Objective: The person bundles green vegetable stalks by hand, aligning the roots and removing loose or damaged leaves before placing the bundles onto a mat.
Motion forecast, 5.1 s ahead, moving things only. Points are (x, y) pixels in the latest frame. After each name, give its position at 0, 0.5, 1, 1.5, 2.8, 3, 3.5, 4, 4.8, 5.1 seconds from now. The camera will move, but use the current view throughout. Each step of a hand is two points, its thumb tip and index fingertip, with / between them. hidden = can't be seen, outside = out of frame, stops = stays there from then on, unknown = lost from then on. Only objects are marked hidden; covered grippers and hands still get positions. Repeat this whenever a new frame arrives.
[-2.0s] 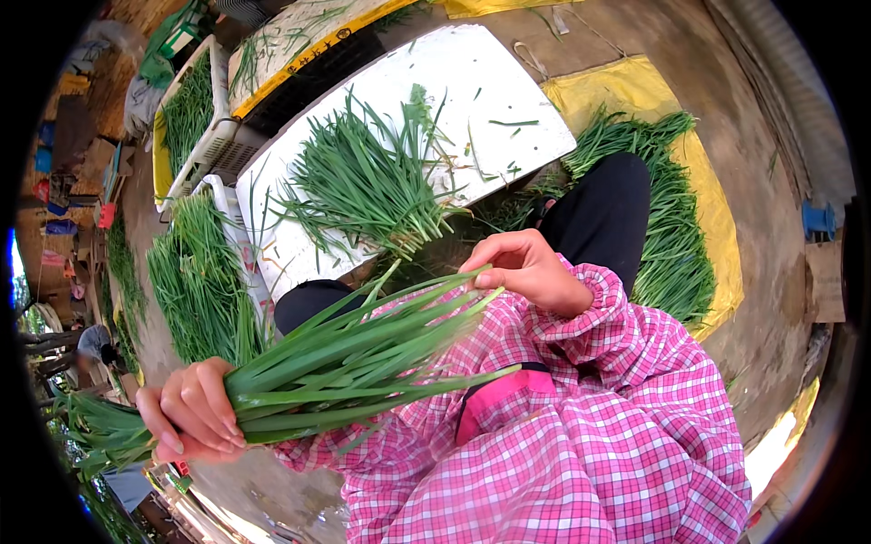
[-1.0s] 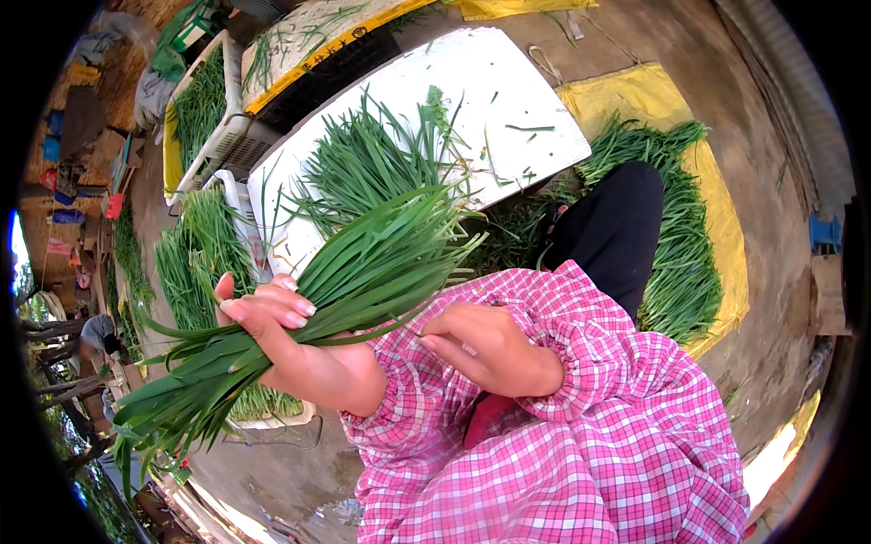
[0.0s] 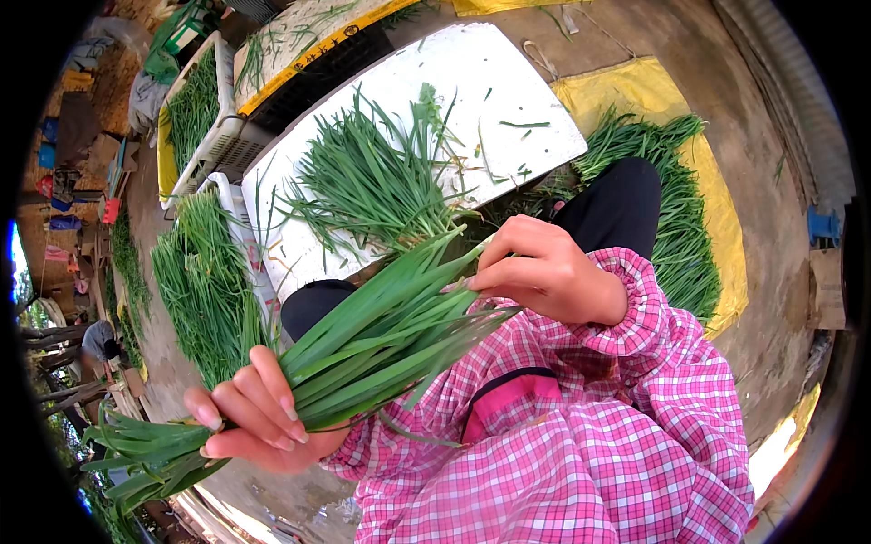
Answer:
bunch of green chives: (324, 374) (308, 367) (305, 324) (369, 267) (470, 139) (492, 153) (503, 163) (508, 164) (489, 177) (490, 178)
left hand: (195, 446)/(209, 417) (189, 417)/(200, 391) (156, 250)/(178, 229) (304, 141)/(325, 135) (410, 286)/(418, 269) (421, 308)/(411, 275) (494, 288)/(478, 259) (496, 284)/(485, 272) (417, 333)/(411, 321) (402, 327)/(407, 305)
right hand: (493, 291)/(483, 281) (541, 204)/(539, 200) (492, 205)/(392, 242) (504, 390)/(419, 340) (511, 334)/(492, 279) (526, 338)/(503, 294) (538, 369)/(523, 345) (536, 369)/(520, 348) (532, 366)/(509, 335) (532, 367)/(511, 341)

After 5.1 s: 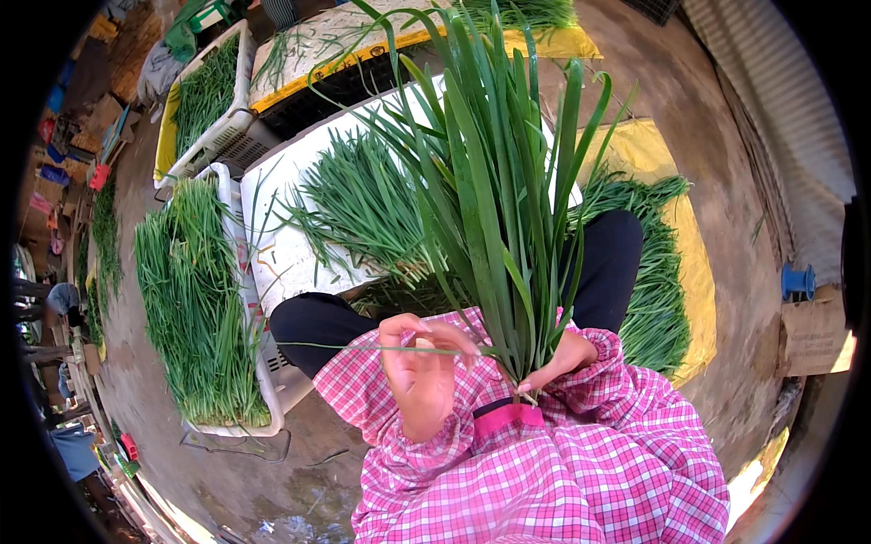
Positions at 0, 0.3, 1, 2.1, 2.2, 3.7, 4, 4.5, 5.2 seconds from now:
bunch of green chives: (501, 218) (499, 220) (478, 217) (423, 237) (421, 236) (494, 205) (503, 205) (466, 216) (412, 220)
left hand: (423, 342)/(424, 323) (456, 385)/(455, 346) (484, 363)/(475, 346) (458, 372)/(456, 368) (459, 374)/(457, 369) (338, 336)/(338, 310) (359, 347)/(351, 318) (492, 383)/(508, 299) (508, 346)/(508, 309)
right hand: (521, 394)/(502, 369) (518, 396)/(497, 365) (515, 400)/(494, 373) (504, 398)/(485, 366) (504, 399)/(483, 366) (515, 375)/(501, 331) (522, 373)/(506, 330) (516, 387)/(497, 351) (491, 384)/(476, 314)

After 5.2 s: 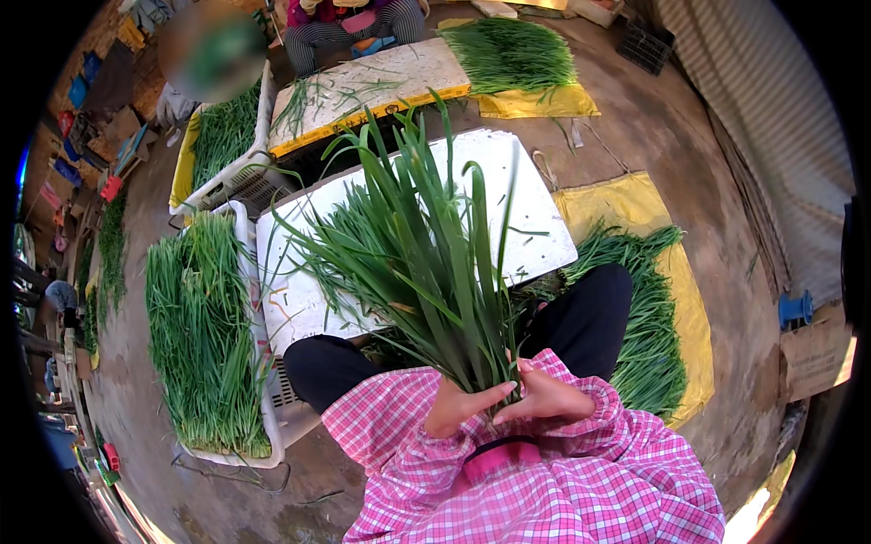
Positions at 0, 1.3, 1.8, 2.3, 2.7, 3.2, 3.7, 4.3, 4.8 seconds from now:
bunch of green chives: (429, 272) (414, 276) (402, 276) (403, 274) (404, 274) (403, 276) (407, 274) (446, 269) (484, 258)
left hand: (511, 385)/(511, 353) (472, 387)/(469, 367) (471, 391)/(469, 369) (468, 390)/(466, 369) (471, 392)/(469, 370) (472, 393)/(470, 371) (474, 394)/(470, 371) (499, 377)/(477, 338) (494, 362)/(473, 321)
right hand: (495, 420)/(482, 358) outside outside outside outside outside outside (468, 331)/(464, 302) (495, 321)/(498, 303)

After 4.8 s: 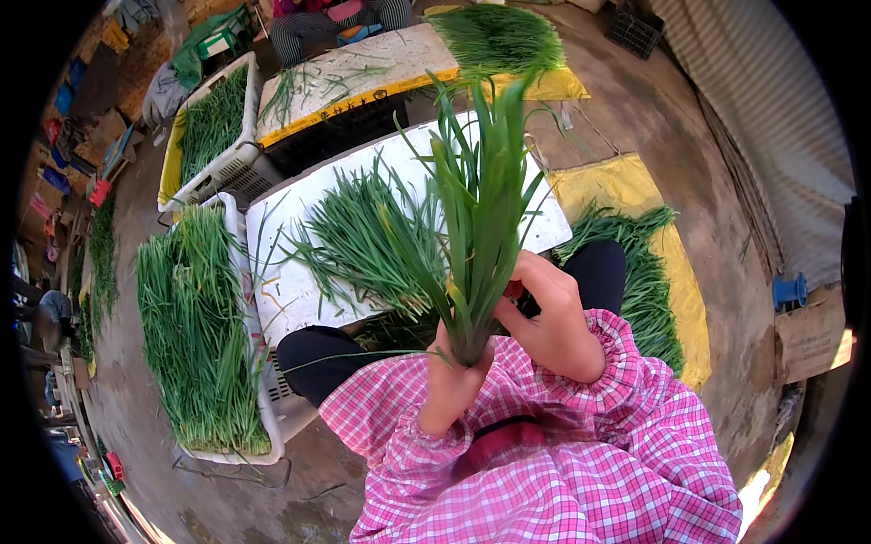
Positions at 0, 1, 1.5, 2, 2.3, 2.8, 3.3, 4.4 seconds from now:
bunch of green chives: (476, 238) (471, 286) (468, 289) (517, 258) (515, 264) (495, 249) (483, 254) (483, 258)
left hand: (491, 344)/(468, 303) (495, 393)/(484, 359) (485, 370)/(476, 346) (467, 320)/(467, 280) (453, 306)/(465, 260) (432, 279)/(438, 247) (416, 280)/(425, 245) (435, 281)/(446, 253)
right hand: (492, 300)/(494, 280) (499, 298)/(508, 277) (515, 315)/(526, 314) (548, 304)/(538, 289) (537, 316)/(526, 304) (517, 285)/(521, 279) (523, 313)/(508, 308) (546, 250)/(521, 247)

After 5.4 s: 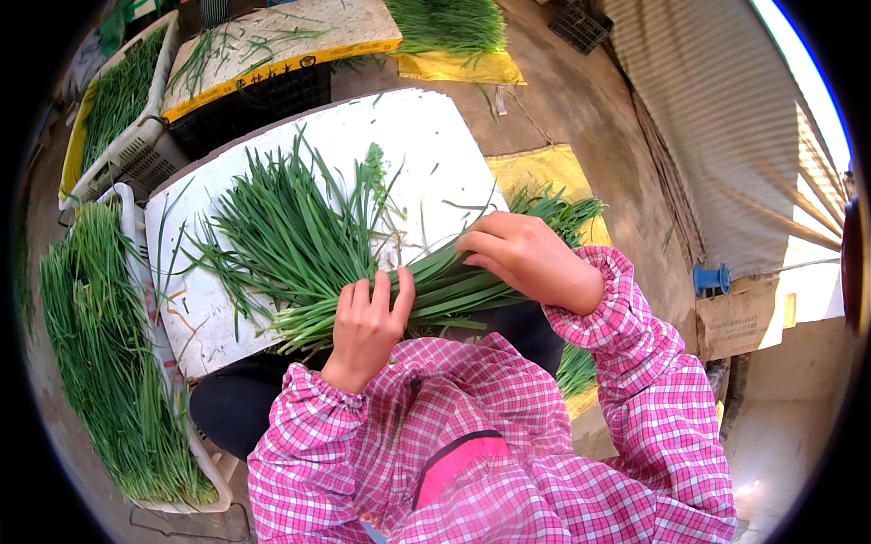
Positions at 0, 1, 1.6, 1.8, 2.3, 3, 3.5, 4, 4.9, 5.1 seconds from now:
bunch of green chives: (442, 283) (434, 284) (454, 303) (457, 316) (447, 306) (451, 305) (451, 301) (450, 307) (427, 282) (427, 281)
left hand: (385, 304)/(399, 269) (388, 295)/(402, 266) (371, 305)/(383, 283) (365, 305)/(376, 290) (347, 301)/(358, 279) (364, 307)/(380, 282) (378, 304)/(389, 283) (382, 306)/(391, 286) (323, 305)/(337, 268) (330, 302)/(341, 269)
right hand: (475, 264)/(470, 249) (475, 269)/(466, 267) (622, 227)/(609, 217) (638, 235)/(623, 227) (567, 346)/(578, 321) (591, 315)/(581, 305) (538, 332)/(537, 313) (533, 320)/(525, 305) (518, 351)/(535, 322) (529, 336)/(539, 324)

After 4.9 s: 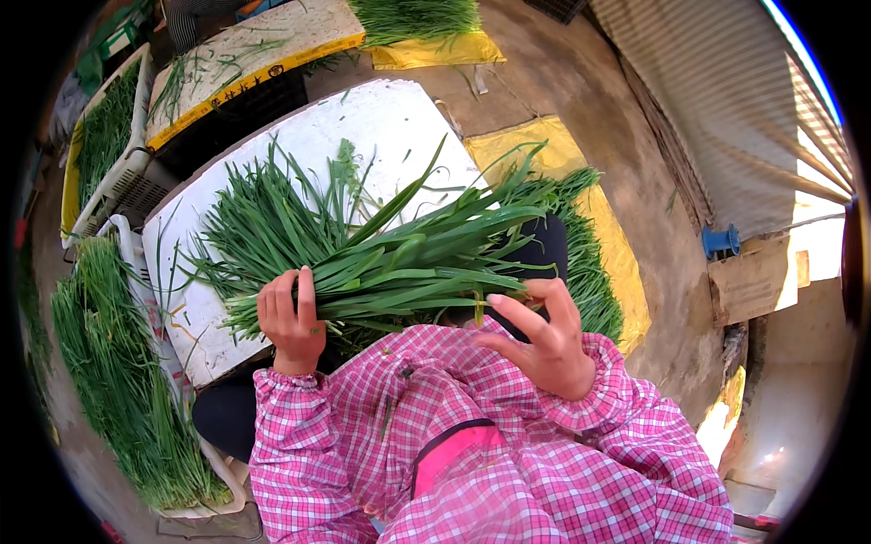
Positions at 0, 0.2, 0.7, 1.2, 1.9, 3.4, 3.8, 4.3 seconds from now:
bunch of green chives: (395, 269) (394, 268) (378, 254) (357, 239) (368, 242) (348, 252) (359, 265) (364, 287)
left hand: (299, 303)/(303, 266) (304, 298)/(308, 266) (294, 293)/(284, 261) (258, 283)/(248, 258) (276, 290)/(268, 261) (262, 287)/(230, 272) (267, 291)/(234, 276) (257, 296)/(230, 292)
right hand: (486, 332)/(496, 301) (497, 316)/(502, 303) (501, 326)/(481, 300) (493, 308)/(499, 294) (430, 260)/(441, 238) (483, 320)/(493, 267) (509, 295)/(497, 273) (627, 267)/(610, 250)

